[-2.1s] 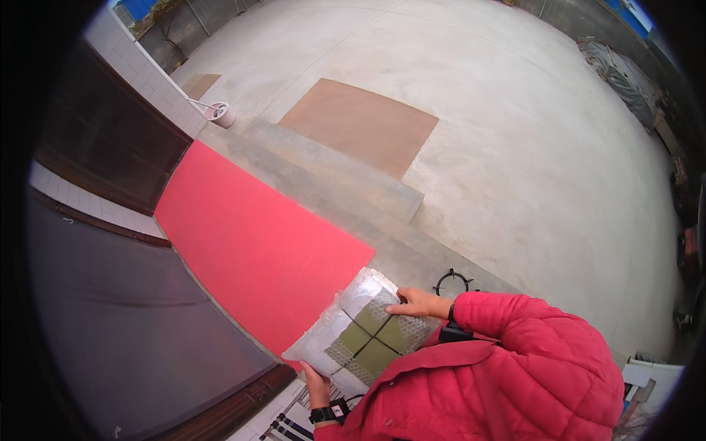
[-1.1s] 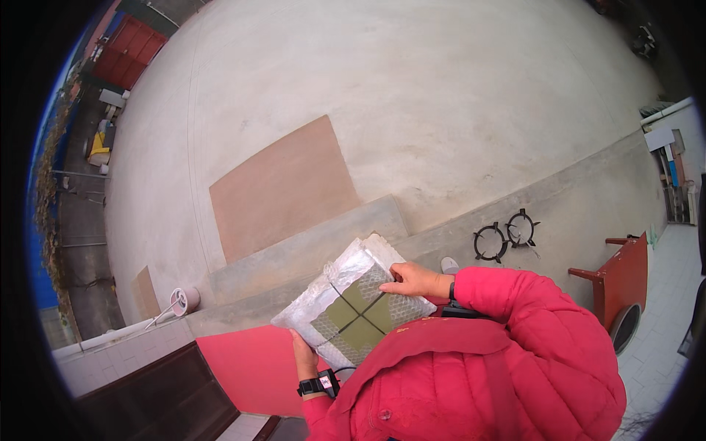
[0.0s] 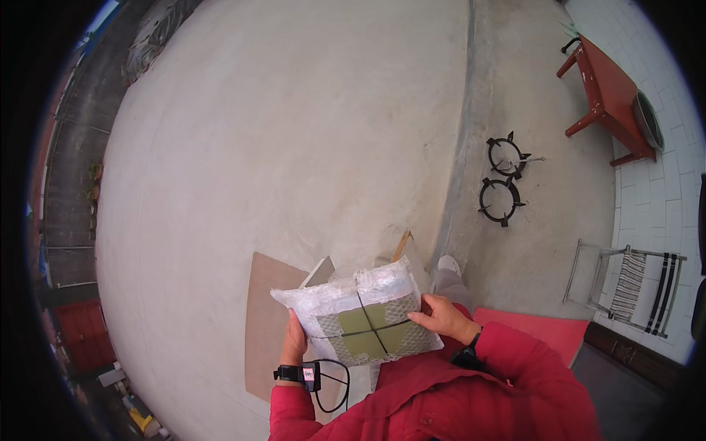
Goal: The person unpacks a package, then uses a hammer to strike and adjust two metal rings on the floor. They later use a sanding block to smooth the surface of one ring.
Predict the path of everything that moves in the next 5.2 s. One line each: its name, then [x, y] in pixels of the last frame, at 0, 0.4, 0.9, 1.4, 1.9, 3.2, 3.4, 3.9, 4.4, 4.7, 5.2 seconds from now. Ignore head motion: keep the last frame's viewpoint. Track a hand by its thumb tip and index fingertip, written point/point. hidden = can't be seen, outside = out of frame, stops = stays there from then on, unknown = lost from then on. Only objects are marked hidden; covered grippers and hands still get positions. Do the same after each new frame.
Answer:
small stool with a tied bubble-wrap pad: [362, 316] [226, 350] [283, 256] [277, 161] [223, 131] [470, 86] [473, 104] [493, 95] [411, 145] stops
left hand: [292, 308]/[307, 301] [178, 326]/[195, 323] [203, 256]/[222, 268] [243, 155]/[248, 165] [206, 115]/[211, 123] [476, 76]/[471, 76] [479, 95]/[474, 95] [494, 88]/[492, 90] [549, 98]/[546, 100] [572, 138]/[567, 138] [568, 133]/[565, 134]
right hand: [409, 315]/[417, 308] [255, 362]/[263, 351] [340, 235]/[348, 243] [297, 166]/[303, 176] [244, 130]/[249, 137] [475, 98]/[469, 98] [477, 115]/[471, 115] [498, 106]/[495, 104] [553, 138]/[549, 136] [577, 172]/[574, 169] [569, 150]/[566, 149]

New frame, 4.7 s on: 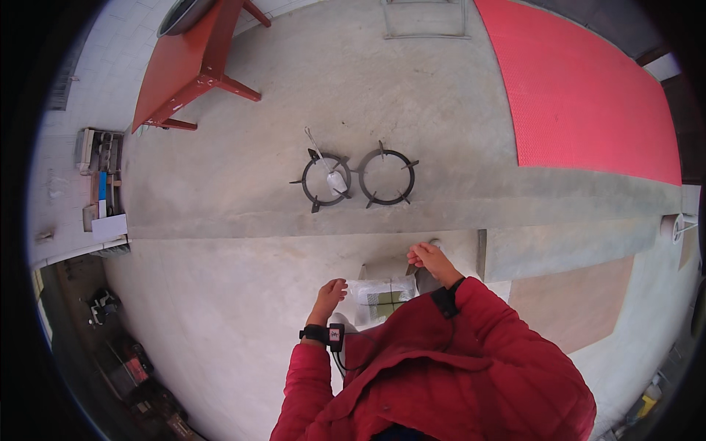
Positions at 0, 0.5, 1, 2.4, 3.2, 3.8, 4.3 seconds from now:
small stool with a tied bubble-wrap pad: [383, 300] [383, 300] [359, 205] [369, 215] hidden hidden hidden
long-handled metal spatula: [328, 168] [328, 168] [328, 168] [328, 168] [311, 182] [337, 176] [380, 245]
left hand: [342, 279]/[345, 281] [305, 190]/[309, 193] [354, 187]/[354, 191] [358, 177]/[360, 179] [291, 238]/[292, 235] [345, 229]/[344, 228] [368, 284]/[371, 283]
right hand: [417, 246]/[412, 252] [336, 185]/[336, 190] [363, 199]/[369, 198] [374, 211]/[377, 212] [314, 277]/[316, 274] [381, 265]/[379, 262] [377, 300]/[378, 295]

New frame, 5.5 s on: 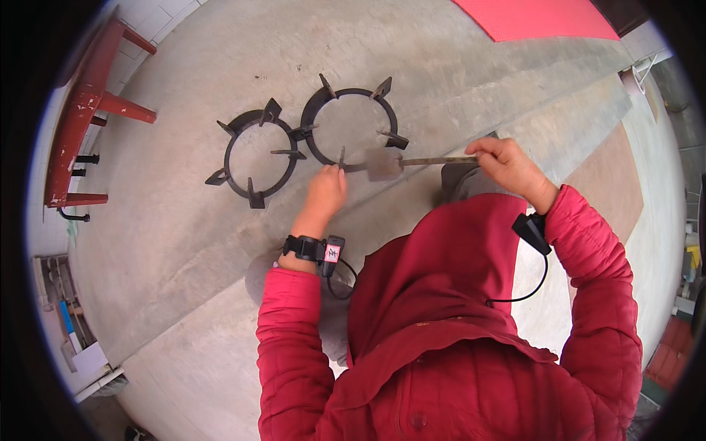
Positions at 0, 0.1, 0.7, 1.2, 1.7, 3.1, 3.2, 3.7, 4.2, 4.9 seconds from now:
long-handled metal spatula: [417, 162] [417, 169] [427, 180] [395, 184] [394, 178] [403, 198] [418, 192] [389, 189] [420, 179] [376, 225]
black pronged metal burner ring: [350, 129] [351, 139] [361, 165] [356, 166] [342, 180] [345, 177] [345, 177] [341, 174] [347, 173] [335, 186]
left hand: [342, 171]/[338, 173] [342, 182]/[339, 182] [346, 204]/[342, 206] [342, 204]/[337, 205] [330, 216]/[326, 216] unknown
right hand: [475, 154]/[464, 153] [473, 170]/[464, 168] [485, 198]/[474, 195] [462, 204]/[452, 196] [449, 199]/[438, 194] [466, 226]/[458, 216] [472, 226]/[464, 216] [461, 219]/[454, 209] [467, 206]/[458, 198] [415, 316]/[409, 298]

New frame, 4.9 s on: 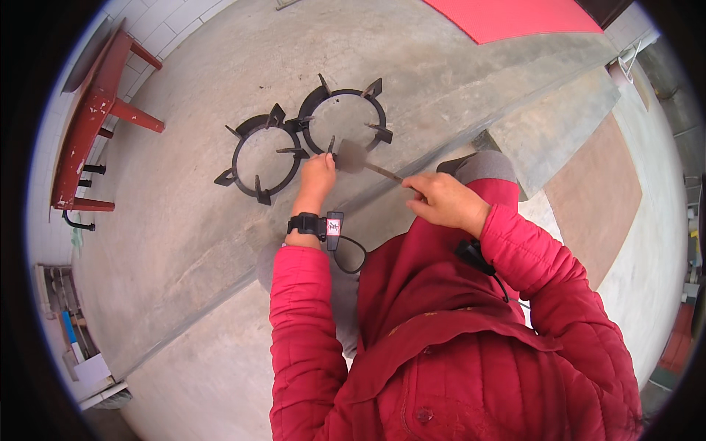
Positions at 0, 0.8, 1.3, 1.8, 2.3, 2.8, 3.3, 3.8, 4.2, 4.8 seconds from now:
long-handled metal spatula: [377, 169] [445, 153] [479, 169] [478, 122] [456, 104] [455, 113] [414, 124] [415, 128] [436, 121] [431, 117]
black pronged metal burner ring: [343, 125] [382, 113] [399, 122] [398, 105] [396, 98] [380, 110] [364, 118] [348, 116] [363, 110] [372, 102]
left hand: [330, 154]/[328, 160] [384, 145]/[380, 153] [399, 155]/[395, 165] [398, 139]/[394, 147] [397, 130]/[393, 139] [380, 144]/[376, 152] [365, 151]/[359, 160] [347, 150]/[344, 158] [358, 145]/[354, 153] [369, 134]/[366, 140]
right hand: [415, 202]/[408, 187] [484, 176]/[478, 170] [514, 187]/[507, 180] [508, 119]/[499, 117] [489, 94]/[482, 92] [476, 104]/[470, 104] [458, 106]/[453, 105] [451, 117]/[447, 115] [465, 115]/[460, 114] [473, 117]/[468, 116]

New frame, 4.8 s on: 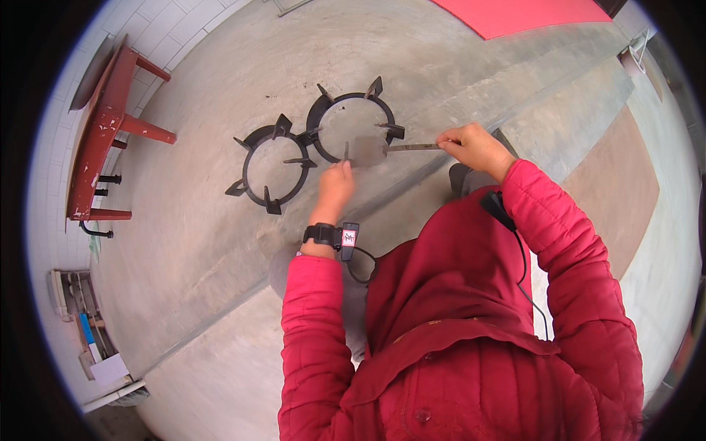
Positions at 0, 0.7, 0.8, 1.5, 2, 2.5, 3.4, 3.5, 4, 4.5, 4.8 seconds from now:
long-handled metal spatula: [402, 148] [384, 135] [376, 146] [324, 169] [392, 159] [392, 141] [388, 140] [409, 147] [474, 199] [484, 213] [364, 209]
black pronged metal burner ring: [351, 129] [340, 124] [343, 128] [307, 152] [331, 133] [344, 128] [345, 124] [350, 125] [385, 152] [392, 159] [336, 167]
left hand: [348, 163]/[348, 168] [339, 160]/[338, 164] [340, 163]/[339, 167] [309, 182]/[310, 187] [330, 163]/[329, 170] [339, 162]/[339, 165] [339, 160]/[340, 164] [343, 160]/[343, 165] [395, 189]/[397, 197] [354, 185]/[343, 175] [305, 189]/[301, 184]
right hand: [448, 144]/[443, 142] [427, 138]/[421, 135] [418, 156]/[412, 152] [371, 172]/[364, 161] [431, 153]/[427, 150] [432, 135]/[428, 131] [434, 133]/[429, 132] [443, 139]/[438, 139] [526, 203]/[519, 198] [531, 215]/[522, 210] [390, 187]/[385, 185]

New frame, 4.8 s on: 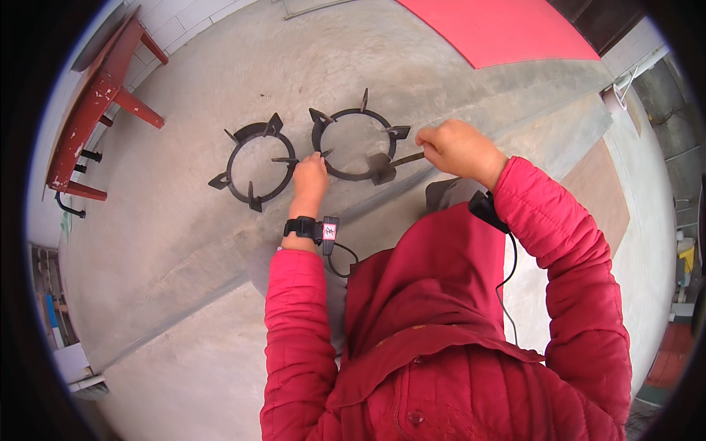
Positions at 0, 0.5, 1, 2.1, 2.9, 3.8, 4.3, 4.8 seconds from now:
long-handled metal spatula: [404, 161] [380, 140] [445, 79] [397, 88] [417, 72] [481, 67] [459, 65] [463, 68]
black pronged metal burner ring: [354, 143] [341, 141] [384, 108] [360, 109] [374, 94] [430, 83] [413, 78] [403, 80]
left hand: [322, 160]/[317, 155] [311, 157]/[308, 153] [355, 123]/[350, 117] [333, 124]/[331, 118] [349, 108]/[347, 104] [410, 89]/[406, 86] [395, 86]/[393, 81] [381, 89]/[379, 85]
right hand: [430, 143]/[424, 143] [390, 107]/[389, 104] [437, 51]/[431, 70] [390, 64]/[389, 79] [407, 57]/[406, 70] [480, 54]/[476, 62] [458, 52]/[456, 61] [466, 55]/[461, 62]

